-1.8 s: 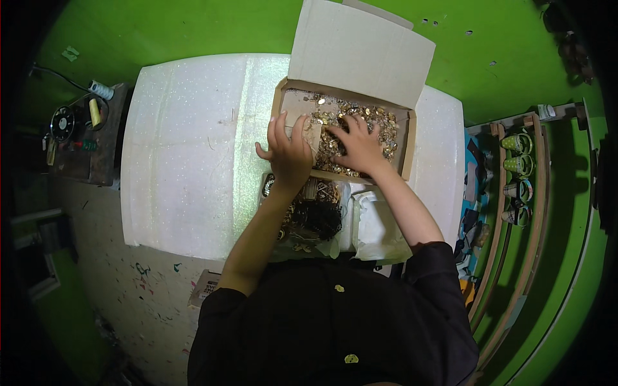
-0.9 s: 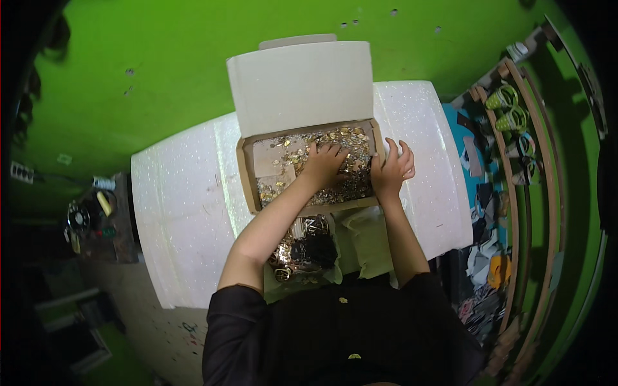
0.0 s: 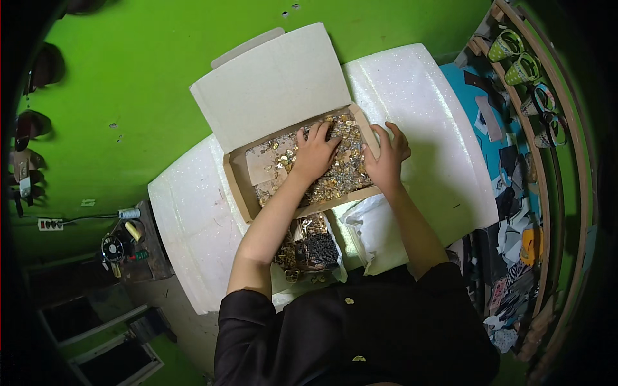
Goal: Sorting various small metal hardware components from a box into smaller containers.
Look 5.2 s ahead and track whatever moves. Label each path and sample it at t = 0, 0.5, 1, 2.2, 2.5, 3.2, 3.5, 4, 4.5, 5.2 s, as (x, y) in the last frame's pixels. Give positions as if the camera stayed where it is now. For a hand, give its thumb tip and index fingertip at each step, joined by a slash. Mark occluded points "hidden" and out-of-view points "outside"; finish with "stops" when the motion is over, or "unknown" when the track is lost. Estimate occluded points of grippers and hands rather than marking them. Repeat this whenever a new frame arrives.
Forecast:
small metal clasp: hidden (326, 152) (317, 174) (288, 258) (286, 256) hidden hidden hidden hidden hidden
left hand: (334, 151)/(338, 139) (324, 159)/(321, 153) (316, 181)/(308, 168) (284, 266)/(282, 259) (279, 266)/(273, 255) (294, 239)/(282, 219) (308, 225)/(298, 202) (318, 228)/(304, 206) (349, 179)/(347, 168) (348, 177)/(348, 175)
right hand: (367, 148)/(373, 128) (367, 145)/(370, 127) (323, 179)/(324, 174) (301, 273)/(294, 265) (304, 274)/(296, 265) (339, 239)/(338, 224) (373, 215)/(374, 203) (373, 168)/(377, 133) (378, 186)/(375, 163) (376, 186)/(373, 165)

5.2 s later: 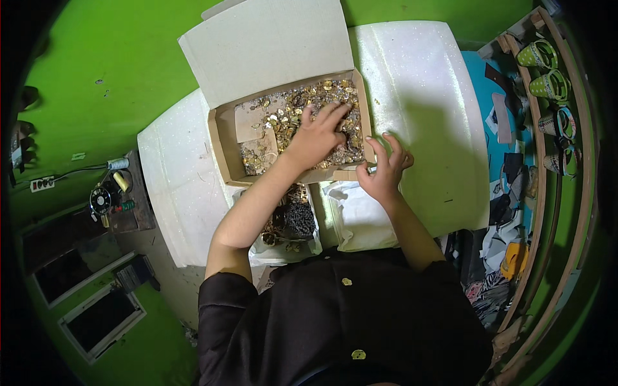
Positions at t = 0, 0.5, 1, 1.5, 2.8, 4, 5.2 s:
black plastic buckle: hidden hidden hidden (358, 132) (322, 197) (289, 235) hidden
small gold metal fitting: hidden (309, 137) (298, 140) (293, 140) (268, 212) (270, 227) hidden
left hand: (339, 148)/(340, 145) (307, 142)/(306, 139) (297, 146)/(296, 144) (296, 148)/(294, 144) (268, 219)/(266, 213) (270, 231)/(270, 228) (295, 158)/(284, 152)
right hand: (368, 163)/(368, 141) (370, 159)/(365, 140) (362, 136)/(361, 135) (365, 136)/(366, 132) (339, 204)/(341, 200) (300, 236)/(287, 231) (345, 171)/(339, 161)

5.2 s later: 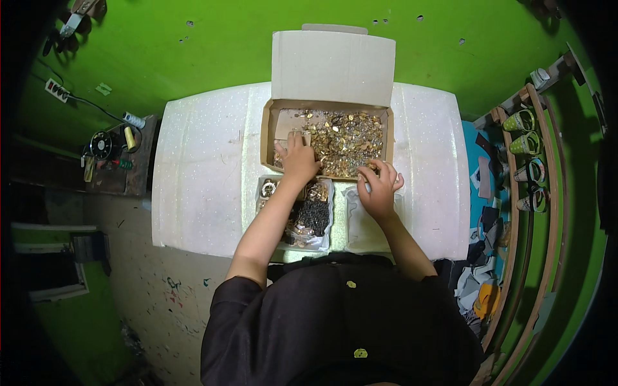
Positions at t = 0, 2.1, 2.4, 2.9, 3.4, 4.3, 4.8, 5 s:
left hand: (319, 166)/(311, 159) (294, 158)/(291, 156) (294, 158)/(291, 156) (296, 158)/(292, 157) (294, 157)/(291, 156) (295, 157)/(292, 155) (299, 158)/(295, 156) (302, 156)/(297, 153)
right hand: (362, 182)/(359, 172) (355, 146)/(355, 145) (339, 152)/(331, 149) (349, 158)/(344, 157) (347, 163)/(339, 155) (363, 153)/(363, 152) (350, 154)/(343, 152) (352, 154)/(347, 154)

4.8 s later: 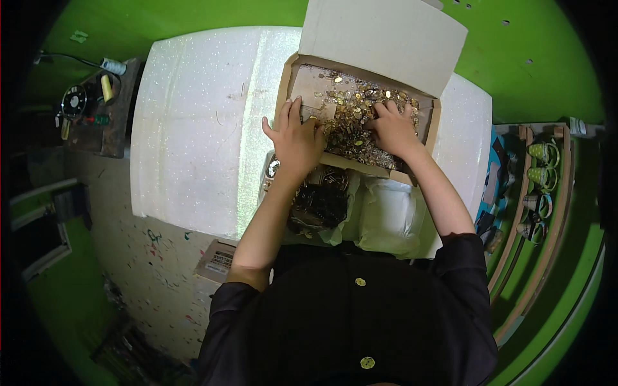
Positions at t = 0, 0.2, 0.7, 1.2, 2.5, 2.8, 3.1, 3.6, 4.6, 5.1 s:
gold ring buckle: hidden hidden (387, 124) (414, 133) (366, 174) (320, 200) (300, 203) (288, 199) hidden hidden
gold rectangular buckle: hidden (328, 116) (328, 122) (327, 117) (319, 174) (282, 213) (273, 210) (275, 212) hidden hidden
left hand: (319, 131)/(314, 127) (324, 129)/(318, 124) (324, 129)/(319, 126) (325, 127)/(322, 125) (309, 170)/(307, 165) (277, 213)/(278, 211) (271, 215)/(273, 212) (275, 220)/(273, 215) (275, 204)/(273, 191) (325, 171)/(332, 145)
right hand: (378, 135)/(370, 131) (381, 136)/(374, 135) (385, 130)/(385, 127) (413, 141)/(413, 137) (373, 182)/(370, 178) (328, 202)/(327, 196) (305, 205)/(307, 202) (292, 202)/(294, 200) (319, 184)/(319, 173) (392, 149)/(398, 148)

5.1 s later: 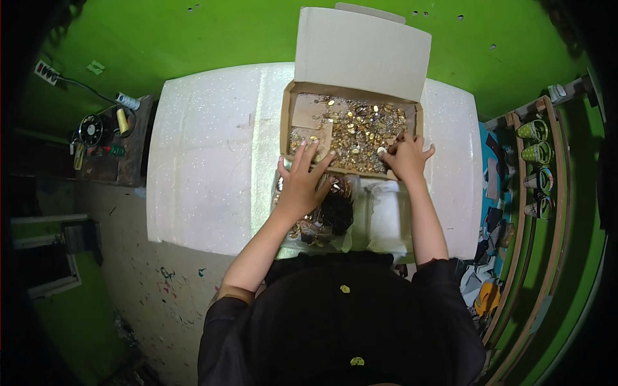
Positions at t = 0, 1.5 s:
left hand: (327, 182)/(330, 157) (328, 139)/(321, 114)

